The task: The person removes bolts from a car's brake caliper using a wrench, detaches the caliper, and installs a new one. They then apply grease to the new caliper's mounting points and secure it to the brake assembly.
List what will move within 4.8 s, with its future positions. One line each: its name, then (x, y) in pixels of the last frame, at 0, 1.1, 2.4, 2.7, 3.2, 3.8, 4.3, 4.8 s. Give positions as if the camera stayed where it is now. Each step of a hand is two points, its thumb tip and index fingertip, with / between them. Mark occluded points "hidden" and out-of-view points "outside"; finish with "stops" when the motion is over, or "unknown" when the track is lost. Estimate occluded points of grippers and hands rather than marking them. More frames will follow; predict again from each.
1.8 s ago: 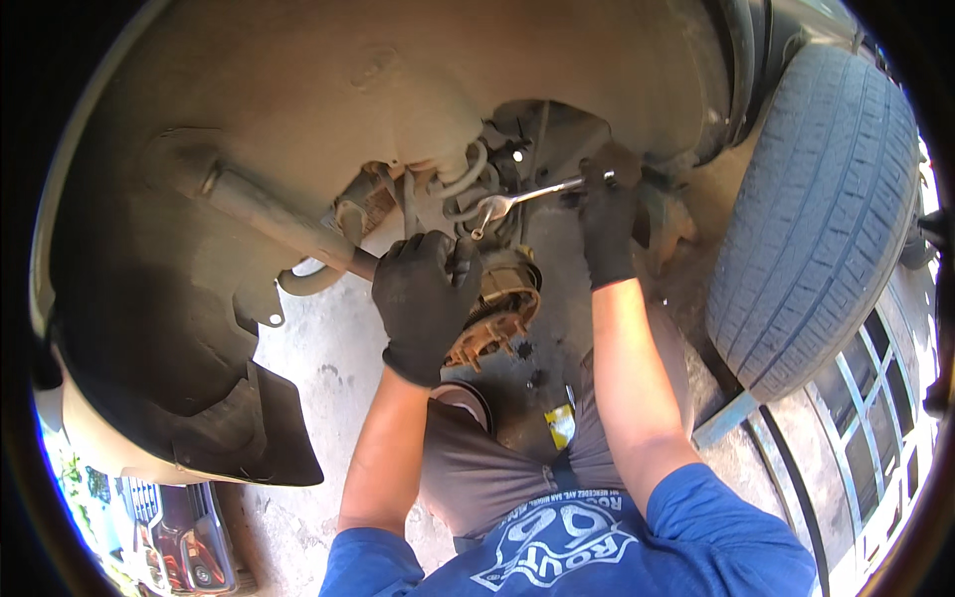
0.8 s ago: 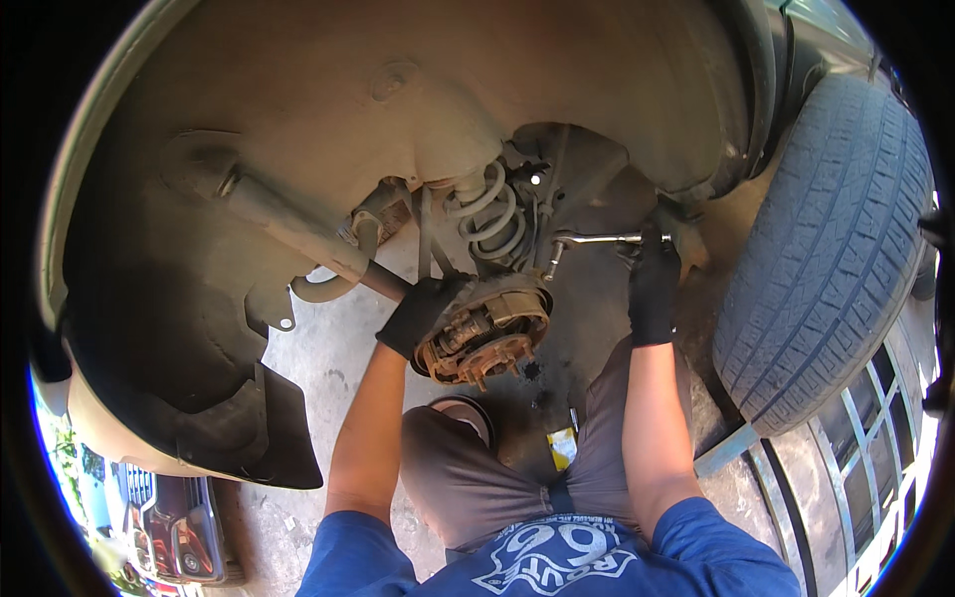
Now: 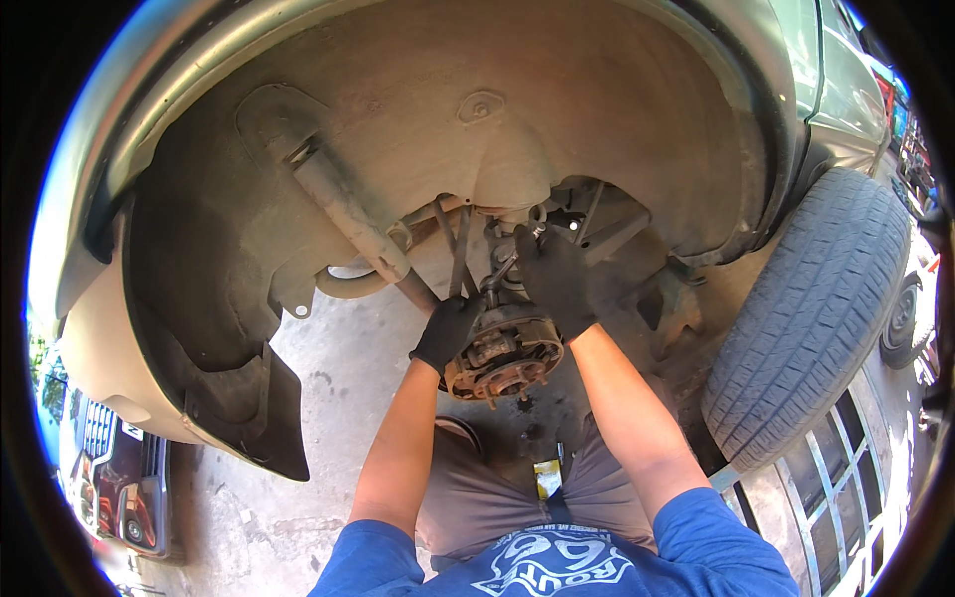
chrome ratchet wrench: (515, 257) (540, 262) (497, 247) (497, 246) (452, 255) (491, 268) (523, 275) (524, 291)
left hand: (474, 314)/(481, 304) (484, 299)/(490, 287) (471, 321)/(479, 300) (482, 290)/(488, 284) (472, 297)/(482, 283) (473, 303)/(480, 290) stops
right hand: (521, 232)/(532, 243) (505, 265)/(505, 264) (476, 271)/(487, 274) (479, 267)/(491, 274) (398, 208)/(416, 201) (463, 219)/(475, 213) (548, 239)/(545, 238) (559, 253)/(559, 254)

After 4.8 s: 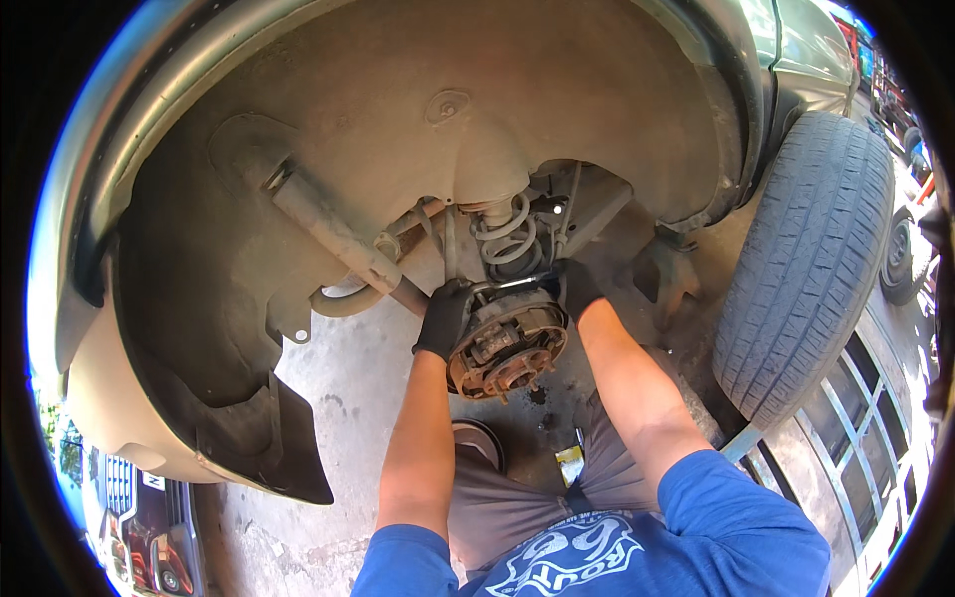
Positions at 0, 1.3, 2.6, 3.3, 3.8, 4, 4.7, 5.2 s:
chrome ratchet wrench: (518, 282) (502, 269) (598, 287) (616, 391) (624, 395) (635, 399) (620, 400) (622, 403)
left hand: (467, 296)/(472, 290) (478, 298)/(466, 301) (482, 298)/(474, 312) stops
right hand: (548, 239)/(547, 240) (479, 293)/(473, 283) (583, 297)/(579, 278) (577, 379)/(579, 375) (586, 390)/(588, 388) (596, 396)/(598, 394) (593, 393)/(597, 393) (588, 386)/(592, 386)

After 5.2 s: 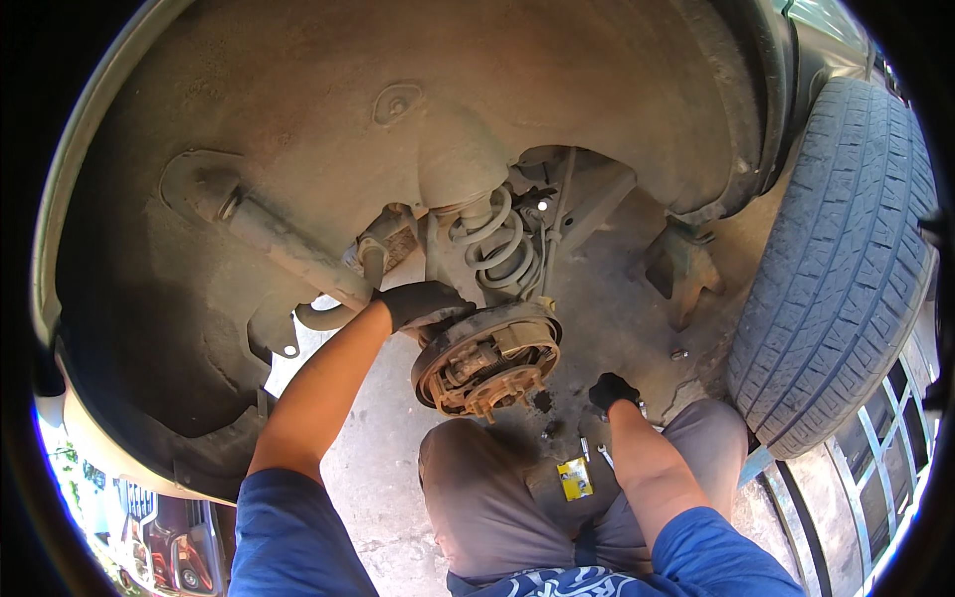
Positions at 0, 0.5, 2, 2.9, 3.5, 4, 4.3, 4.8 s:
left hand: (465, 314)/(470, 317) (452, 332)/(476, 314) (452, 320)/(471, 315) (465, 316)/(469, 315) (465, 316)/(474, 312) (457, 299)/(460, 319) (435, 279)/(442, 303) (467, 258)/(477, 278)
right hand: (596, 391)/(602, 389) (581, 392)/(587, 386) (573, 384)/(578, 387) (575, 386)/(579, 388) (569, 382)/(574, 384) (570, 382)/(574, 384) (581, 325)/(583, 323) (530, 285)/(526, 268)

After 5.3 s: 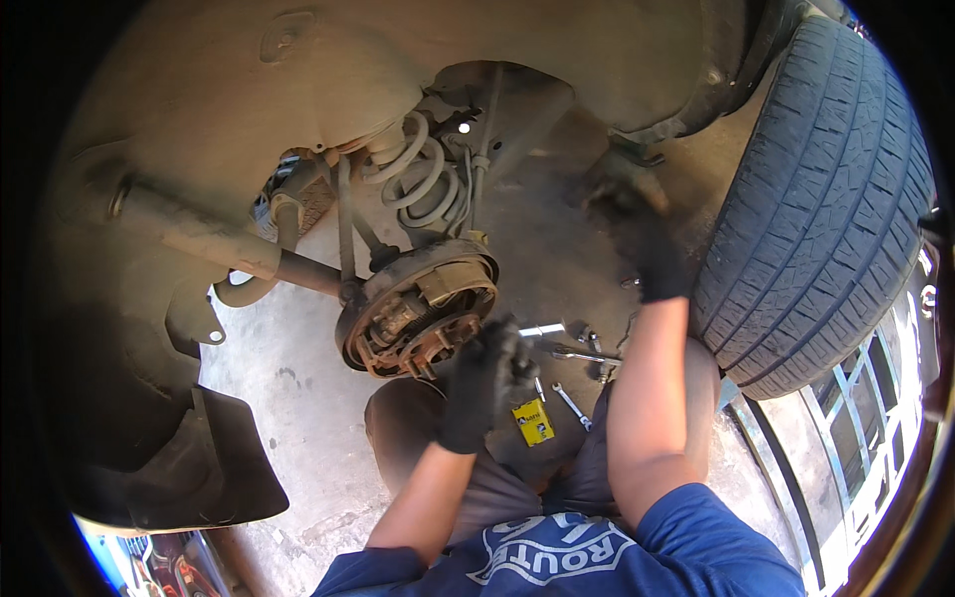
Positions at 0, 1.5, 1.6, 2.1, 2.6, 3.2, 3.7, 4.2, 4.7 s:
chrome socket with short extension: (540, 330) (504, 364) stops
small silver spanner: (571, 406) (566, 398) (576, 396) (506, 266) (413, 283) (420, 275) (409, 282) (417, 279) (555, 360)
left hand: (507, 332)/(515, 337) (359, 303)/(354, 269) (363, 305)/(354, 269) (367, 288)/(371, 261) (367, 277)/(372, 259) (377, 292)/(367, 258) (372, 284)/(365, 255) (371, 289)/(364, 258) (369, 294)/(356, 262)
right hand: (590, 216)/(586, 209) (578, 421)/(581, 415) (577, 423)/(582, 418) (556, 293)/(551, 280) (454, 256)/(447, 250) (463, 244)/(451, 236) (443, 247)/(448, 237) (440, 247)/(435, 221) (555, 363)/(570, 353)

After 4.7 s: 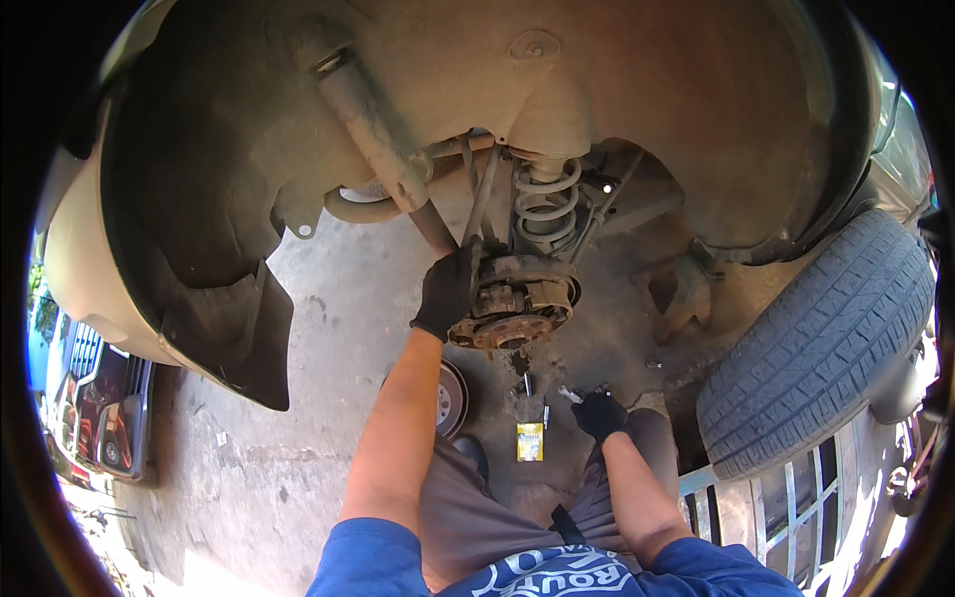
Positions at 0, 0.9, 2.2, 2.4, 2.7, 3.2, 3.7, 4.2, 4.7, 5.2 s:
small silver spanner: (573, 397) (563, 414) stops
left hand: (469, 271)/(473, 240) (477, 318)/(471, 295) (499, 317)/(481, 300) (501, 312)/(484, 289) (497, 314)/(480, 290) (492, 309)/(501, 281) (496, 314)/(509, 277) (521, 307)/(512, 293) (519, 302)/(514, 287) (521, 301)/(512, 282)
right hand: (572, 400)/(585, 398) (519, 313)/(521, 293) (510, 308)/(501, 281) (497, 304)/(489, 275) (510, 311)/(509, 283) (526, 304)/(524, 288) (532, 297)/(529, 283) (531, 306)/(530, 287) (531, 302)/(528, 284) (571, 353)/(582, 340)

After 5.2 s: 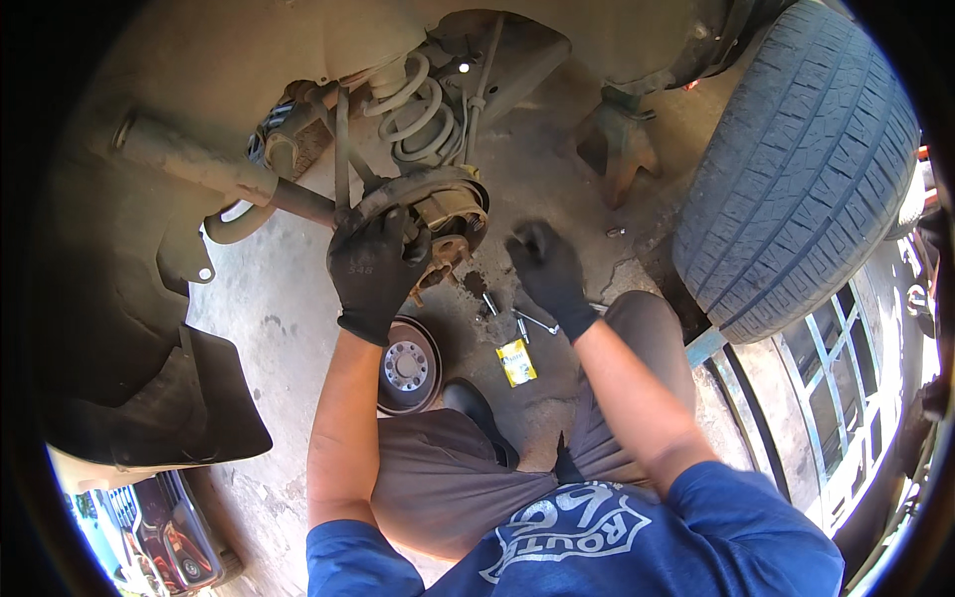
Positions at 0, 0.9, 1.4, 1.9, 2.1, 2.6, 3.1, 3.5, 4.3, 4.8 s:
chrome ratchet wrench: (600, 307) (547, 261) (444, 277) (439, 311) (421, 310) (434, 305) (433, 291) (436, 286) (628, 261) (603, 309)
rusty brake wheel cylinder: (409, 239) (392, 237) (396, 239) (392, 237) (396, 235) (394, 236) (389, 236) (385, 236) (523, 280) (520, 243)
left hand: (421, 231)/(401, 216) (383, 263)/(342, 194) (397, 264)/(363, 198) (401, 261)/(361, 197) (398, 258)/(364, 200) (395, 257)/(367, 199) (389, 259)/(396, 214) (386, 256)/(386, 207) (528, 293)/(532, 270) (530, 245)/(508, 230)
right hand: (509, 259)/(517, 240) (541, 269)/(546, 264) (448, 294)/(456, 271) (436, 338)/(431, 309) (432, 342)/(416, 305) (453, 332)/(430, 305) (440, 320)/(437, 291) (444, 317)/(442, 281) (610, 283)/(609, 261) (600, 323)/(606, 326)

